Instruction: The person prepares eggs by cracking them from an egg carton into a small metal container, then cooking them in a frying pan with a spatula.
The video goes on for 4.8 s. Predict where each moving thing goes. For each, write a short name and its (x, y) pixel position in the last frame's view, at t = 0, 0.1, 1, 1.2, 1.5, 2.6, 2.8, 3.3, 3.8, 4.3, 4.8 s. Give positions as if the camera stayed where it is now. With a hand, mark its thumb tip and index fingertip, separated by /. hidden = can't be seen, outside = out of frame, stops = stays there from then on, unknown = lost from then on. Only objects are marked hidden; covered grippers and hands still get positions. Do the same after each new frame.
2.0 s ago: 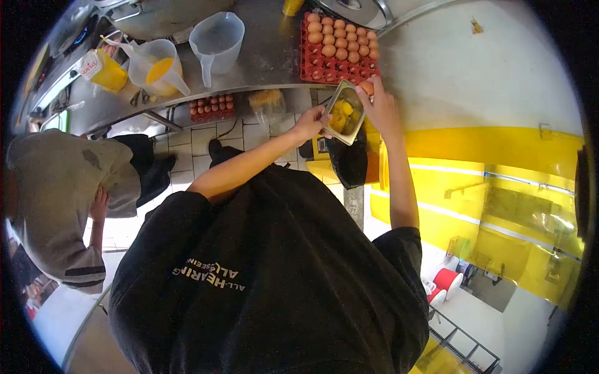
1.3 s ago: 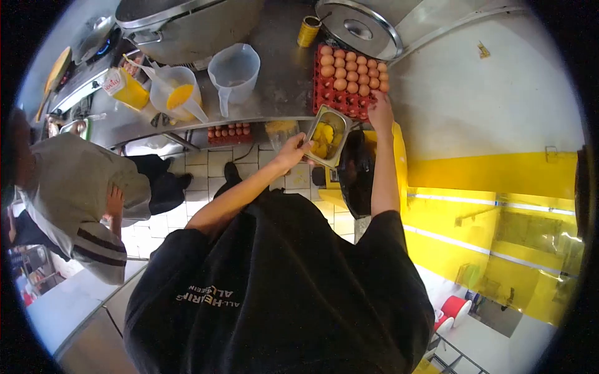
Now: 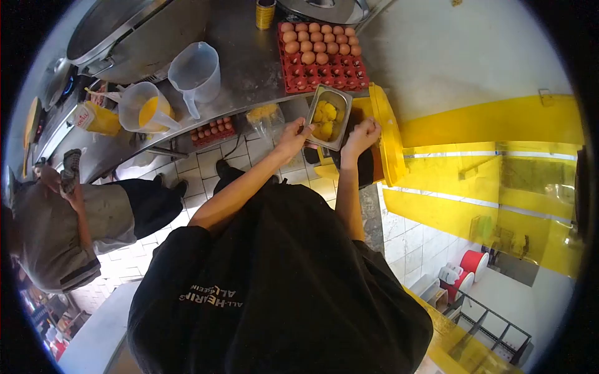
small rectangular metal container: (328, 117) (328, 115) (332, 115) (334, 119) (332, 121) (301, 110) (295, 109) (300, 105) (316, 111) (323, 117) (324, 118)
brown egg: (369, 126) (360, 120) (351, 105) (340, 106) (336, 105) hidden hidden hidden hidden hidden hidden
brown egg: (322, 58) (322, 58) (322, 58) (322, 58) (322, 58) (322, 58) (321, 57) (356, 82) (348, 113) (333, 102) (327, 92)
left hand: (314, 124)/(312, 128) (314, 123)/(313, 127) (320, 123)/(321, 123) (324, 124)/(324, 124) (323, 125)/(323, 124) (288, 120)/(287, 125) (282, 119)/(281, 119) (285, 118)/(286, 120) (301, 119)/(297, 117) (314, 123)/(314, 124) (312, 124)/(314, 125)
right hand: (368, 118)/(365, 119) (359, 114)/(359, 115) (347, 106)/(354, 94) (337, 111)/(341, 99) (333, 108)/(339, 97) (348, 76)/(353, 70) (321, 64)/(320, 51) (365, 77)/(359, 74) (345, 105)/(344, 106) (328, 108)/(333, 95) (323, 99)/(333, 84)

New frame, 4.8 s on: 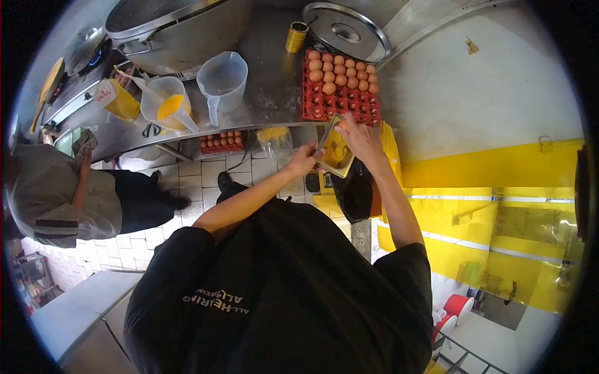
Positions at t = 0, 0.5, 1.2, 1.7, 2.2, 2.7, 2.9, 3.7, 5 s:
small rectangular metal container: (336, 148) (336, 144) (312, 138) (317, 134) (336, 141) (339, 145) (337, 152) (338, 146) (181, 109)
brown egg: (343, 123) (369, 135) hidden hidden hidden hidden hidden hidden hidden
brown egg: (329, 88) (329, 88) (330, 79) (347, 138) (372, 153) (353, 131) (341, 136) (351, 120) hidden
left hand: (324, 152)/(325, 153) (321, 148)/(320, 150) (297, 144)/(296, 143) (300, 141)/(300, 142) (319, 147)/(319, 146) (327, 152)/(328, 151) (325, 154)/(327, 152) (326, 148)/(326, 148) (159, 126)/(165, 126)
right hand: (339, 129)/(350, 117) (360, 136)/(368, 128) (323, 86)/(335, 79) (350, 134)/(347, 133) (370, 144)/(367, 142) (348, 134)/(355, 121) (338, 140)/(341, 128) (348, 122)/(356, 114) (234, 67)/(220, 63)

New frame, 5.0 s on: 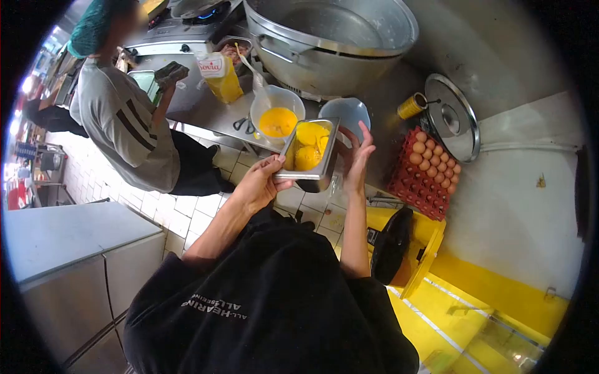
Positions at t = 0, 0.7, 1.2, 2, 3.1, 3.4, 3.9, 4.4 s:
small rectangular metal container: (309, 152) (275, 116) (289, 122) (329, 159) (416, 241) (415, 240) (409, 242) (410, 239)
brown egg: (416, 158) (416, 158) (416, 158) (418, 159) (425, 253) (436, 244) (416, 231) (435, 229)
left hand: (280, 157)/(285, 160) (249, 128)/(262, 129) (252, 135)/(260, 135) (309, 179)/(315, 172) (406, 241)/(403, 240) (408, 239)/(406, 239) (403, 241)/(403, 240) (402, 237)/(402, 236)
right hand: (378, 148)/(360, 124) (321, 93)/(316, 91) (351, 108)/(336, 101) (413, 157)/(422, 151) (430, 251)/(430, 248) (437, 245)/(443, 244) (411, 233)/(420, 229) (430, 230)/(439, 226)

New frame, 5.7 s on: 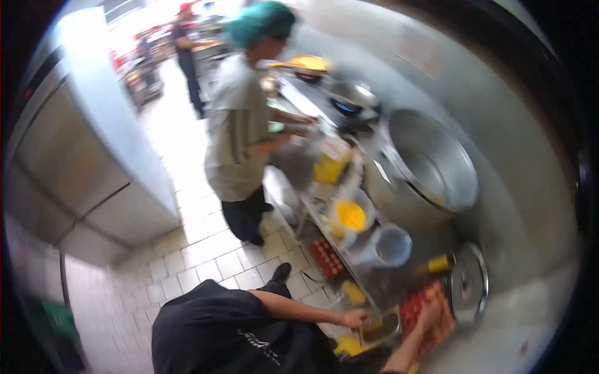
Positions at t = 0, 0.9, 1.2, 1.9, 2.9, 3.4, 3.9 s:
small rectangular metal container: (380, 328) (388, 348) (386, 351) (379, 354) (380, 344) (374, 339) (368, 333)
brown egg: hidden (389, 365) (400, 369) (398, 348) hidden hidden hidden
left hand: (368, 325)/(369, 323) (381, 342)/(378, 340) (377, 345)/(375, 346) (375, 348)/(374, 350) (373, 342)/(370, 342) unknown
right hand: (428, 296)/(438, 288) (395, 366)/(394, 363) (402, 367)/(406, 369) (397, 348)/(406, 347) (387, 344)/(398, 336) unknown

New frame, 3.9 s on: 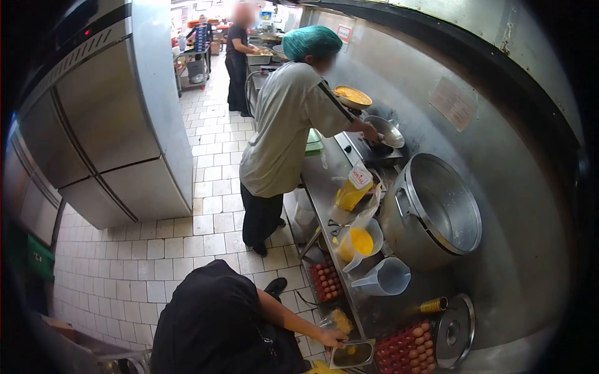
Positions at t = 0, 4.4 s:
left hand: (346, 346)/(342, 346) (354, 356)/(347, 354)

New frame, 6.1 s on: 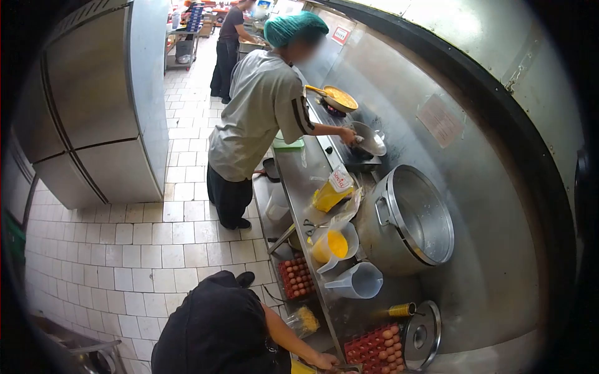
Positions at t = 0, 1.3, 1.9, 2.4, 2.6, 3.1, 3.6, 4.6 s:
small rectangular metal container: hidden (341, 360) (338, 348) (342, 363) (339, 366) (345, 370) (342, 372) (344, 367)
brown egg: hidden outside outside outside outside outside (357, 372) outside

